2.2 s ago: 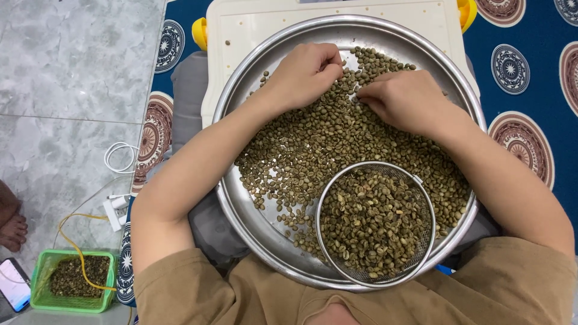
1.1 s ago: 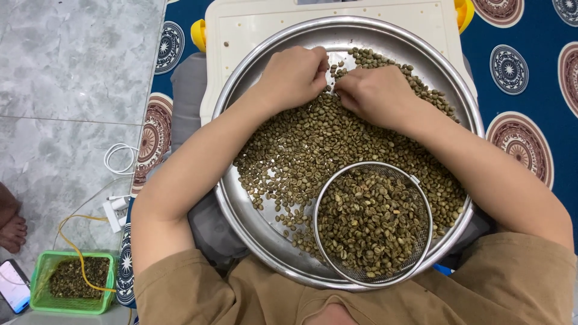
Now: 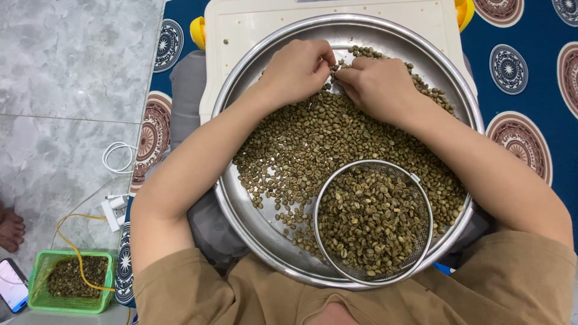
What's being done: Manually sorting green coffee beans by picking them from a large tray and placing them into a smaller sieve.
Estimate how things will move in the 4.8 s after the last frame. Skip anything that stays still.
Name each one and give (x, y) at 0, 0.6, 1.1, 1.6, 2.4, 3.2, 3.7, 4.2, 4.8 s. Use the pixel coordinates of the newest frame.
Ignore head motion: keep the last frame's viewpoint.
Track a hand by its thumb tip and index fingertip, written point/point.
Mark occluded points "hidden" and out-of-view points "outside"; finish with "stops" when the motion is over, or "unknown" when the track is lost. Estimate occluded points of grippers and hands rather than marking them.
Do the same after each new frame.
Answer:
handful of green coffee beans: (381, 62) (385, 59) (376, 57) (378, 57) (382, 56) (388, 46) hidden hidden hidden
left hand: (319, 66)/(328, 67) (321, 71)/(328, 69) (330, 71)/(326, 68) (329, 78)/(328, 74) (310, 23)/(311, 34) (304, 56)/(317, 51) (304, 67)/(315, 68) (314, 68)/(313, 70) (322, 62)/(319, 59)
right hand: (346, 84)/(342, 74) (379, 57)/(374, 54) (359, 57)/(355, 61) (360, 75)/(349, 67) (379, 47)/(365, 43) (394, 31)/(388, 34) (364, 54)/(352, 57) (359, 62)/(348, 65) (355, 72)/(340, 62)

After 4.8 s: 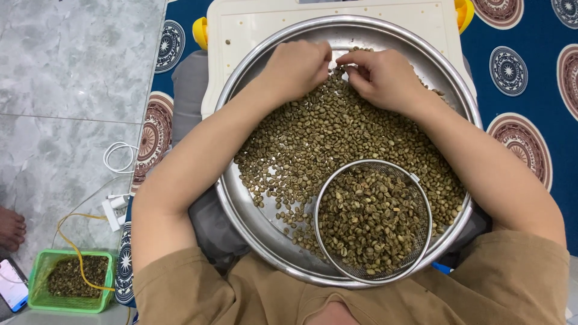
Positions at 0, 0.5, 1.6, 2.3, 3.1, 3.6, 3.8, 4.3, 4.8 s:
left hand: (322, 64)/(320, 60) (310, 55)/(317, 62) (306, 41)/(304, 55) (299, 79)/(306, 77) (297, 73)/(301, 73) (304, 72)/(299, 70) (312, 68)/(306, 62) (302, 59)/(306, 60) (303, 74)/(299, 71)
right hand: (355, 74)/(341, 64) (351, 76)/(346, 71) (349, 76)/(339, 74) (337, 50)/(334, 53) (334, 79)/(332, 80) (322, 77)/(317, 71) (325, 77)/(323, 75) (323, 73)/(320, 71) (351, 30)/(342, 33)

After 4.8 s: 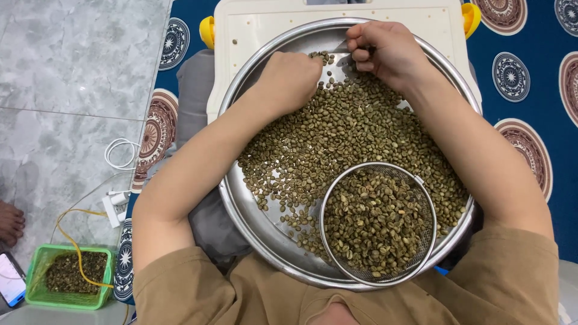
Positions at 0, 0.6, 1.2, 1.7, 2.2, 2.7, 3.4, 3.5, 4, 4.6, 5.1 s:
left hand: (309, 75)/(304, 72) (295, 36)/(297, 43) (299, 62)/(304, 64) (299, 59)/(310, 58) (316, 67)/(310, 67) (299, 38)/(302, 49) (316, 75)/(309, 76) (317, 76)/(314, 68) (293, 35)/(286, 44) (318, 50)/(312, 55) (302, 92)/(310, 104)
right hand: (358, 32)/(350, 35) (344, 49)/(324, 48) (331, 67)/(321, 55) (333, 64)/(332, 60) (363, 31)/(356, 39) (327, 70)/(323, 65) (362, 40)/(351, 49) (351, 62)/(337, 61) (328, 76)/(322, 71) (366, 34)/(361, 38) (349, 88)/(339, 91)

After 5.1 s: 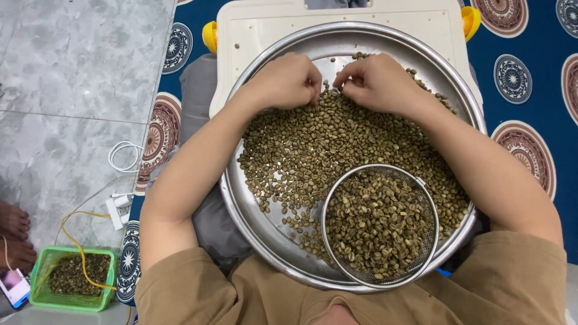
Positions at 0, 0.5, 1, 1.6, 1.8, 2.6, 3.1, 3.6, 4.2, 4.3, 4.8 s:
left hand: (303, 93)/(311, 104) (305, 74)/(313, 73) (304, 64)/(311, 63) (302, 60)/(308, 58) (305, 68)/(309, 68) (304, 26)/(308, 37) (282, 16)/(280, 28) (296, 72)/(297, 72) (301, 35)/(300, 47) (292, 39)/(298, 46) (291, 75)/(287, 73)
right hand: (349, 88)/(339, 91) (338, 90)/(338, 89) (336, 84)/(339, 81) (319, 86)/(322, 84) (334, 59)/(331, 59) (320, 91)/(321, 90) (320, 75)/(317, 73) (353, 50)/(341, 51) (347, 47)/(347, 57) (362, 47)/(352, 46) (355, 46)/(337, 52)

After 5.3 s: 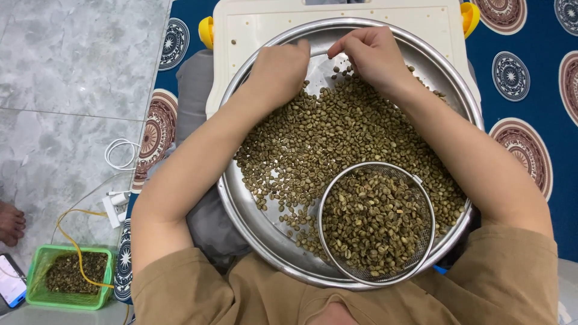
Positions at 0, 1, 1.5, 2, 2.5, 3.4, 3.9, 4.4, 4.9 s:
left hand: (297, 64)/(294, 55) (299, 31)/(304, 46) (312, 43)/(317, 52) (317, 62)/(321, 62) (320, 44)/(310, 60) (421, 192)/(385, 227) (405, 293)/(435, 251) (411, 241)/(444, 205) (331, 72)/(340, 50)
right hand: (343, 44)/(331, 55) (359, 43)/(352, 45) (350, 62)/(346, 60) (354, 67)/(350, 62) (346, 66)/(350, 67) (422, 281)/(371, 267) (383, 103)/(393, 62) (323, 120)/(307, 80) (371, 57)/(364, 50)

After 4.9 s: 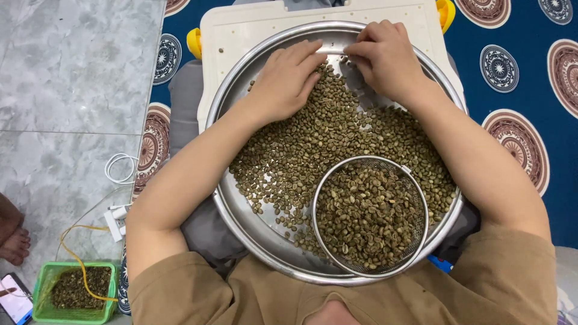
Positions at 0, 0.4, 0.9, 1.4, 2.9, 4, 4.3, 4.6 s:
left hand: (316, 75)/(324, 54) (317, 92)/(323, 81) (317, 75)/(317, 73) (350, 57)/(344, 57) (294, 20)/(302, 30) (319, 70)/(323, 71) (322, 70)/(317, 72) (318, 55)/(317, 58)
right hand: (355, 58)/(348, 52) (361, 55)/(362, 53) (354, 65)/(360, 64) (382, 41)/(372, 36) (367, 48)/(354, 47) (356, 52)/(346, 56) (352, 58)/(343, 57) (353, 66)/(343, 65)

